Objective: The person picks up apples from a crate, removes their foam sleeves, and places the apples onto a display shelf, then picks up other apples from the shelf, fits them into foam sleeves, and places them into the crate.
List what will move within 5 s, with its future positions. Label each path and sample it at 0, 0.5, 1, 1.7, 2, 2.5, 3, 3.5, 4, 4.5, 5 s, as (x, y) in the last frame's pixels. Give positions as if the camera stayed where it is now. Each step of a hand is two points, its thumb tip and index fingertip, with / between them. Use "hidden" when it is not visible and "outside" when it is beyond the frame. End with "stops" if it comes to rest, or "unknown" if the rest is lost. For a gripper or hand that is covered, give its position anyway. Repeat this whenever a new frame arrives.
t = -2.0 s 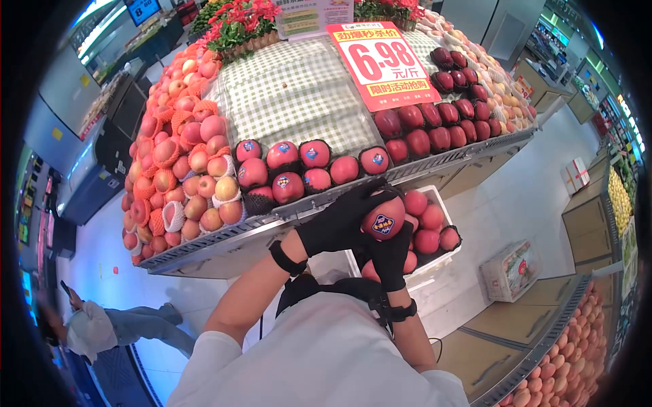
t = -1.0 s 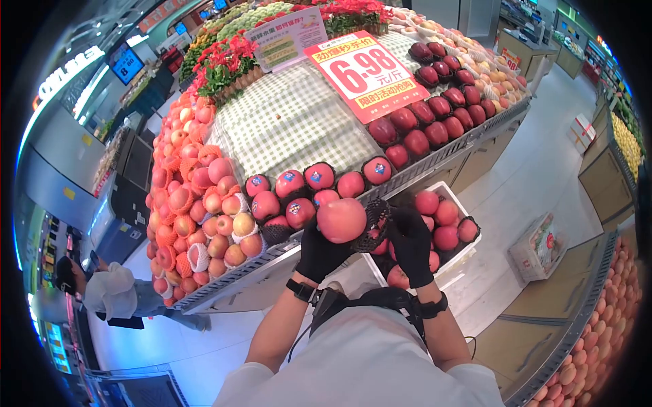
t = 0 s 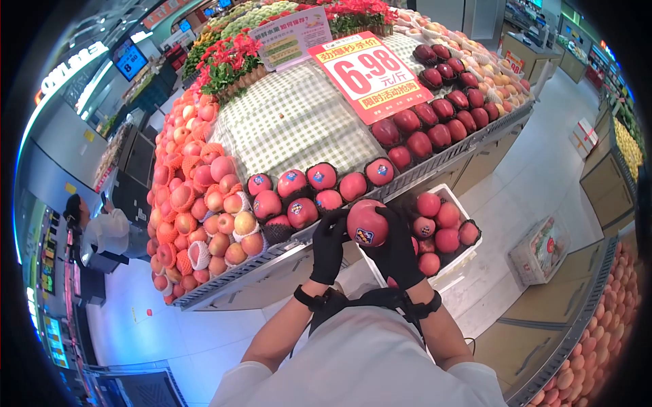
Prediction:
red apple with sticker: (368, 223) (404, 212) (397, 223) (378, 238) (377, 239) (362, 232) (362, 230) (359, 232) (357, 233) (361, 229) (356, 233)
black foam sleeve: (346, 226) (374, 231) (366, 232) (361, 226) (359, 255) (384, 223) (388, 227) (386, 228) (379, 229) (347, 248) (346, 255)
left hand: (347, 221)/(347, 212) (351, 236)/(356, 225) (357, 233)/(360, 211) (366, 247)/(366, 214) (372, 261)/(372, 219) (366, 251)/(352, 214) (363, 251)/(351, 213) (359, 253)/(348, 216) (358, 251)/(348, 215) (354, 263)/(348, 229) (343, 253)/(339, 244)
right hand: (362, 245)/(380, 206) (404, 232)/(398, 220) (393, 244)/(403, 213) (381, 255)/(384, 218) (381, 255)/(381, 219) (389, 235)/(389, 214) (392, 225)/(392, 224) (397, 226)/(397, 221) (371, 253)/(379, 202) (355, 249)/(360, 215) (354, 255)/(356, 214)

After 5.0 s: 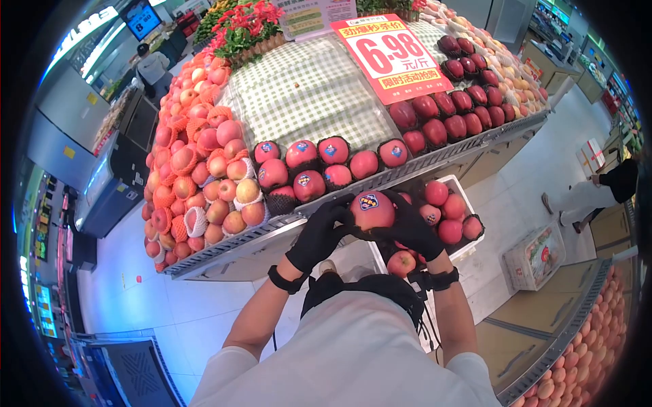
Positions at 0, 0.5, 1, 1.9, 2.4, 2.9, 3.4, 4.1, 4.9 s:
red apple with sticker: (372, 212) (355, 214) (339, 213) (363, 138) stops
black foam sleeve: (359, 233) (336, 221) (343, 184) (350, 141) stops
left hand: (354, 231)/(350, 221) (350, 235)/(341, 199) (336, 230)/(331, 188) (295, 211)/(285, 183) (294, 216)/(284, 194) (304, 221)/(295, 199) (293, 211)/(296, 214) (326, 216)/(324, 232) (333, 227)/(333, 244)
right hand: (368, 234)/(372, 192) (349, 232)/(358, 192) (345, 229)/(327, 181) (363, 141)/(351, 123) (363, 142)/(348, 123) (365, 147)/(352, 127) (380, 129)/(384, 130) (446, 244)/(443, 248) (471, 237)/(487, 236)

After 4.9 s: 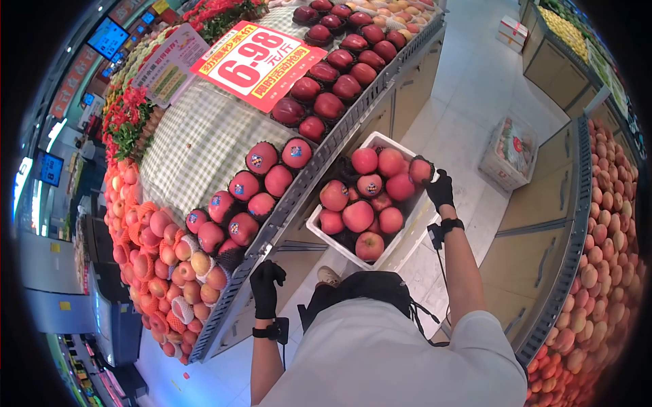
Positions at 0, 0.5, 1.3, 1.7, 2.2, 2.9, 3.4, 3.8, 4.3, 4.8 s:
red apple with sticker: (420, 171) (416, 167) (419, 161) (356, 189) (301, 223) (289, 220) (274, 226) (288, 220) (304, 204) (317, 189)
black foam sleeve: (428, 165) (424, 158) (418, 146) (346, 172) (288, 205) (274, 204) (287, 243) (283, 244) (282, 230) (270, 233)
left hand: (268, 262)/(280, 274) (260, 268)/(271, 280) (272, 253)/(279, 258) (300, 240)/(296, 224) (308, 244)/(280, 217) (298, 243)/(269, 220) (279, 246)/(270, 228) (268, 243)/(265, 236) (271, 255)/(273, 245) (264, 252)/(258, 233)
right hand: (422, 181)/(439, 170) (409, 168)/(423, 160) (418, 157)/(427, 150) (361, 184)/(361, 169) (301, 239)/(300, 201) (291, 241)/(293, 198) (286, 248)/(280, 213) (290, 239)/(287, 206) (320, 198)/(294, 198) (315, 213)/(317, 202)

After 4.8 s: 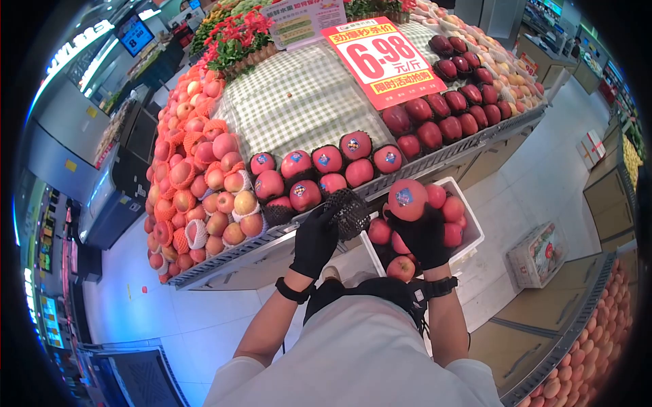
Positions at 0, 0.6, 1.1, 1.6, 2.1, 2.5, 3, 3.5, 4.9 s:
red apple with sticker: (407, 199) (386, 210) (380, 214) (380, 212) (382, 214) (393, 217) (389, 230) (388, 229) (396, 225)
black foam sleeve: (347, 214) (346, 213) (345, 219) (350, 217) (349, 217) (350, 217) (344, 217) (352, 224) (362, 231)
left hand: (333, 227)/(338, 208) (334, 228)/(338, 204) (329, 227)/(335, 207) (339, 223)/(340, 197) (336, 219)/(332, 206) (330, 211)/(324, 207) (321, 208)/(325, 206) (333, 223)/(343, 207) (346, 220)/(347, 215)
right hand: (396, 219)/(401, 211) (396, 212)/(382, 207) (394, 210)/(375, 205) (397, 207)/(379, 203) (397, 211)/(378, 208) (406, 219)/(384, 207) (405, 234)/(391, 214) (404, 226)/(389, 216) (408, 226)/(395, 215)

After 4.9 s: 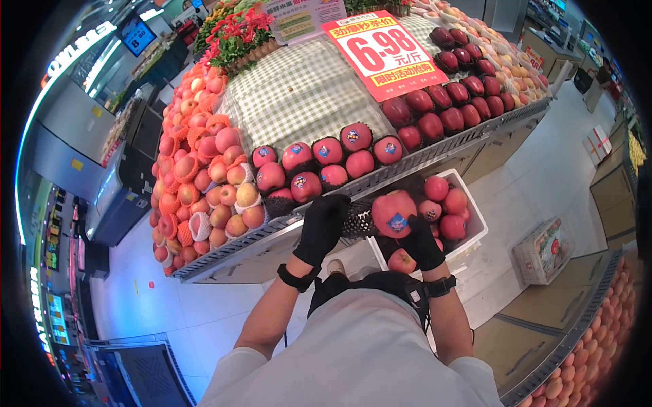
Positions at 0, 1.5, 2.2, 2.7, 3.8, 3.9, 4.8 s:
red apple with sticker: (393, 215) (358, 216) (360, 206) (355, 202) (292, 190) (289, 188) (344, 93)
black foam sleeve: (359, 220) (375, 220) (346, 219) (337, 209) hidden hidden (336, 99)
left hand: (343, 209)/(344, 204) (362, 236)/(357, 198) (342, 213)/(337, 186) (331, 209)/(333, 194) (291, 204)/(286, 165) (286, 201)/(280, 164) (254, 195)/(253, 183)
right hand: (405, 215)/(393, 205) (378, 221)/(377, 205) (350, 226)/(357, 190) (343, 218)/(346, 195) (288, 211)/(286, 162) (286, 203)/(284, 160) (341, 106)/(336, 83)

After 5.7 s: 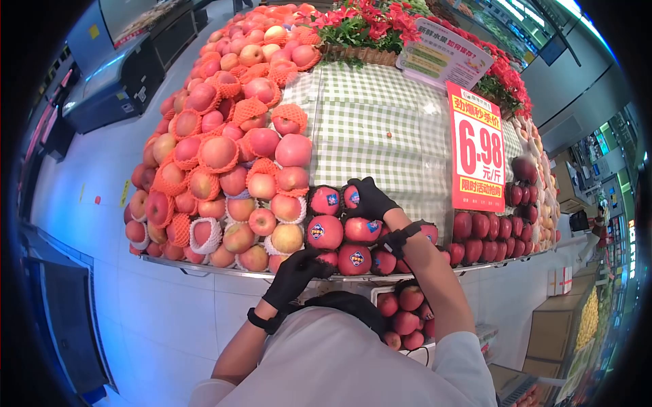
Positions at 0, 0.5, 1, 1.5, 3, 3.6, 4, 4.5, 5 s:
red-yellow apple: (411, 298) (411, 298) (411, 298) (411, 298) (411, 298) (411, 298) (411, 298) (411, 294) (435, 311)
left hand: (318, 266)/(319, 252) (317, 266)/(317, 252) (319, 269)/(321, 260) (317, 271)/(320, 264) (331, 275)/(337, 281) (371, 302)/(364, 316) (366, 319)/(361, 325) (351, 320)/(348, 327) (366, 323)/(363, 326)
right hand: (348, 215)/(348, 185) (365, 191)/(369, 180) (350, 212)/(360, 184) (354, 205)/(370, 182) (410, 330)/(407, 331) (419, 349)/(419, 345) (419, 325)/(436, 314) (402, 297)/(426, 292) (429, 315)/(442, 307)

